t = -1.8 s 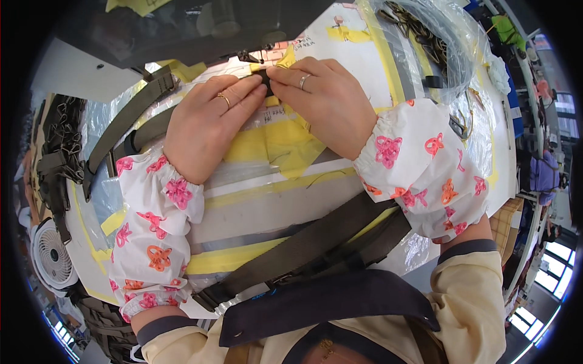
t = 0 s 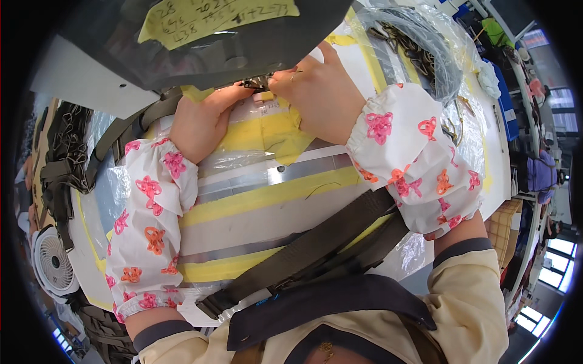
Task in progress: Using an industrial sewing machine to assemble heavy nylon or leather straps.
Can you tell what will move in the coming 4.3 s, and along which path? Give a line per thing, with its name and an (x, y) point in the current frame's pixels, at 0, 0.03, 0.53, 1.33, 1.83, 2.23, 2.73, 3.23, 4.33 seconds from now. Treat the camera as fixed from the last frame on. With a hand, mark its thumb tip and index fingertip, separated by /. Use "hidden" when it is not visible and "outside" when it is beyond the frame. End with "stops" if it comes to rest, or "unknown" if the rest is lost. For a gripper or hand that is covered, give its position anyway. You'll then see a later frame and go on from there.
olive webbing strap with buckle: (164, 107) (163, 106) (163, 113) (169, 122) (159, 108) (183, 99) (153, 131) (137, 129) (137, 129)
olive webbing strap with buckle: (301, 252) (301, 252) (301, 252) (301, 252) (301, 252) (301, 252) (301, 252) (278, 268) (181, 166)
left hand: (224, 100)/(244, 85) (223, 99)/(244, 84) (235, 102)/(251, 91) (243, 123)/(255, 113) (237, 97)/(254, 85) (170, 112)/(162, 94) (83, 161)/(90, 137) (230, 309)/(222, 287) (266, 138)/(257, 143)
right hand: (296, 95)/(288, 84) (296, 96)/(288, 84) (300, 110)/(284, 91) (301, 117)/(281, 107) (301, 96)/(278, 89) (297, 94)/(279, 87) (238, 133)/(232, 122) (330, 258)/(299, 229) (373, 48)/(378, 43)

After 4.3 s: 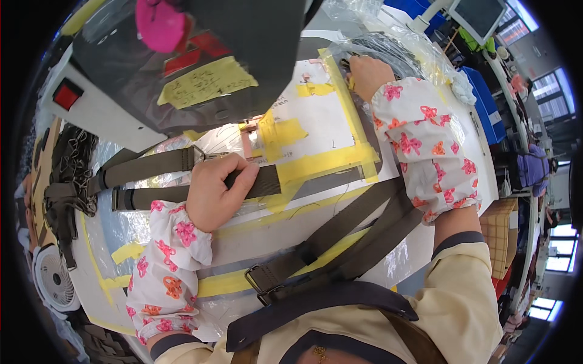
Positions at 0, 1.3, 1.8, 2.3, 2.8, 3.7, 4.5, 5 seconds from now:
olive webbing strap with buckle: (180, 195) (180, 181) (196, 180) (200, 191) (238, 201) (211, 142) (201, 142) (184, 156)
metal snap hook: hidden (264, 157) (264, 163) (263, 169) (263, 176) (291, 158) (274, 133) hidden
left hand: (253, 170)/(246, 174) (268, 165)/(257, 148) (257, 153)/(256, 134) (258, 167)/(257, 143) (250, 161)/(246, 169) (234, 159)/(244, 141) (252, 161)/(257, 144) (243, 170)/(252, 153)
right hand: (352, 75)/(357, 70) (262, 152)/(267, 160) (267, 147)/(270, 168) (266, 141)/(266, 163) (258, 155)/(271, 168) (277, 108)/(265, 131) (283, 138)/(272, 121) (280, 146)/(265, 136)

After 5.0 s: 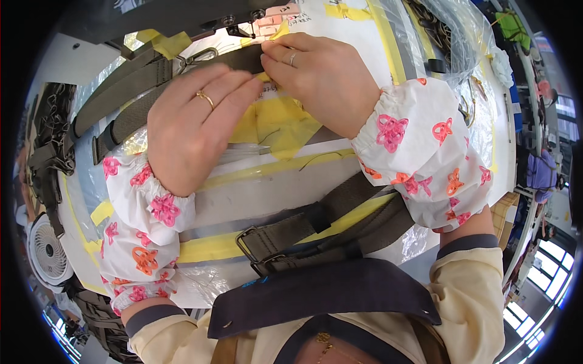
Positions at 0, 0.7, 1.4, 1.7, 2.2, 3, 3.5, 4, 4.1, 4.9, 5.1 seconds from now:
olive webbing strap with buckle: (169, 91) (145, 99) (146, 93) (138, 85) (135, 80) (138, 95) (135, 84) (136, 80) (164, 64) (119, 90) (123, 81)
left hand: (241, 102)/(255, 79) (229, 94)/(251, 72) (216, 84)/(240, 65) (218, 70)/(242, 52) (214, 62)/(237, 43) (229, 87)/(236, 81) (225, 69)/(240, 60) (212, 70)/(227, 56) (182, 76)/(183, 57) (58, 126)/(64, 100) (62, 113)/(64, 84)
right hand: (292, 76)/(273, 62) (293, 82)/(278, 69) (304, 75)/(277, 59) (291, 61)/(277, 49) (299, 60)/(272, 44) (309, 86)/(272, 64) (299, 66)/(275, 58) (299, 57)/(275, 47) (296, 57)/(275, 48) (187, 105)/(179, 97) (222, 117)/(210, 104)

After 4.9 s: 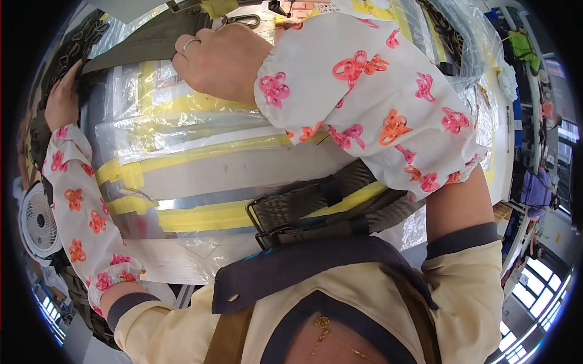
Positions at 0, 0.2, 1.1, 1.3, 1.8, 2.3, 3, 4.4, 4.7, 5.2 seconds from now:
olive webbing strap with buckle: (146, 35) (146, 35) (169, 34) hidden hidden hidden hidden hidden hidden hidden
olive webbing strap with buckle: (137, 51) (140, 45) (166, 46) hidden hidden hidden hidden hidden hidden hidden
olive webbing strap with buckle: (346, 181) (346, 181) (217, 116) (207, 128) (217, 111) (196, 96) (170, 117) (260, 120) (257, 122) (238, 48)
olive webbing strap with buckle: (141, 25) (141, 25) (175, 27) hidden hidden hidden hidden hidden hidden hidden
metal snap hook: hidden (204, 41) (222, 51) hidden hidden hidden hidden hidden hidden hidden
metal snap hook: hidden hidden hidden hidden hidden (419, 19) (299, 84) (304, 93) (300, 101) (348, 71)
left hand: (65, 86)/(75, 60) (73, 70)/(81, 39) (149, 64)/(155, 28) (135, 43)/(138, 32) (268, 129)/(284, 85) (286, 76)/(274, 73) (283, 79)/(277, 70) (288, 65)/(279, 71) (283, 71)/(275, 66) (298, 111)/(311, 84)
right hand: (209, 69)/(203, 61) (245, 83)/(235, 69) (263, 125)/(268, 103) (270, 139)/(257, 106) (444, 42)/(440, 36) (417, 16)/(420, 12) (289, 90)/(292, 66) (304, 62)/(301, 82) (296, 68)/(290, 77) (331, 22)/(304, 33)

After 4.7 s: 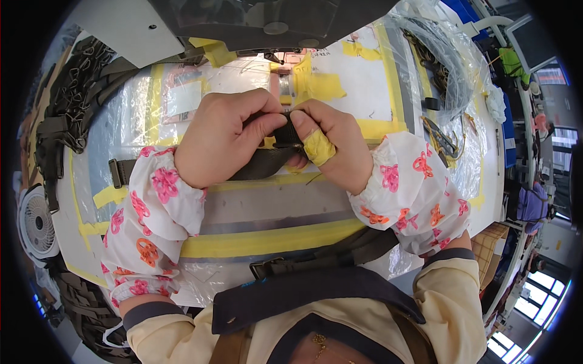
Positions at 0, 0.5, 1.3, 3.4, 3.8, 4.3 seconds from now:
olive webbing strap with buckle: (255, 166) (235, 100) (227, 77) (179, 88) (179, 83) (169, 77)
metal snap hook: (293, 146) (335, 118) (319, 82) hidden hidden hidden
left hand: (279, 119)/(272, 113) (290, 156)/(302, 133) (266, 102)/(285, 84) (252, 99)/(270, 84) (249, 90)/(269, 79) (238, 80)/(257, 69)
right hand: (290, 116)/(285, 122) (322, 71)/(298, 82) (300, 98)/(309, 64) (315, 106)/(299, 89) (313, 95)/(302, 84) (317, 87)/(301, 71)

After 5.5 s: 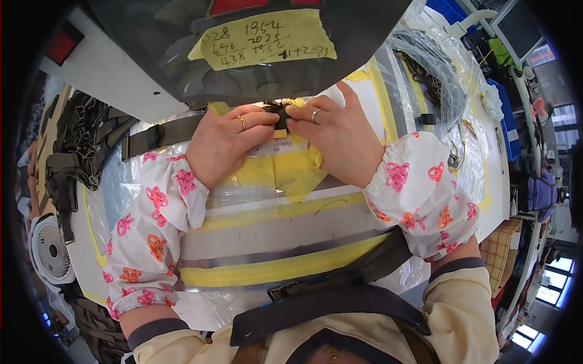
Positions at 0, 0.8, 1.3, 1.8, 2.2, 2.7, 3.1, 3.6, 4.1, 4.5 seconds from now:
olive webbing strap with buckle: (179, 130) (164, 115) (216, 120) (154, 122) (152, 131) stops
olive webbing strap with buckle: (372, 264) (372, 264) (372, 264) (372, 264) (345, 277) (243, 190) (226, 173) (192, 186) (194, 186) (184, 179)
metal snap hook: hidden hidden (295, 103) (220, 134) stops
metal snap hook: hidden hidden hidden hidden hidden hidden hidden hidden (366, 79) (302, 138)
left hand: (254, 137)/(267, 130) (232, 115)/(235, 103) (129, 148)/(138, 128) (105, 140)/(111, 112) (295, 301)/(297, 286) (116, 197)/(117, 193) (196, 182)/(197, 157) (275, 191)/(266, 162) (256, 185)/(245, 160) (247, 164)/(243, 148)
right hand: (321, 142)/(294, 122) (313, 121)/(296, 106) (310, 119)/(302, 106) (255, 187)/(251, 170) (371, 278)/(364, 258) (345, 189)/(348, 176) (422, 74)/(421, 68) (404, 66)/(405, 59) (370, 86)/(370, 81) (302, 139)/(300, 124)

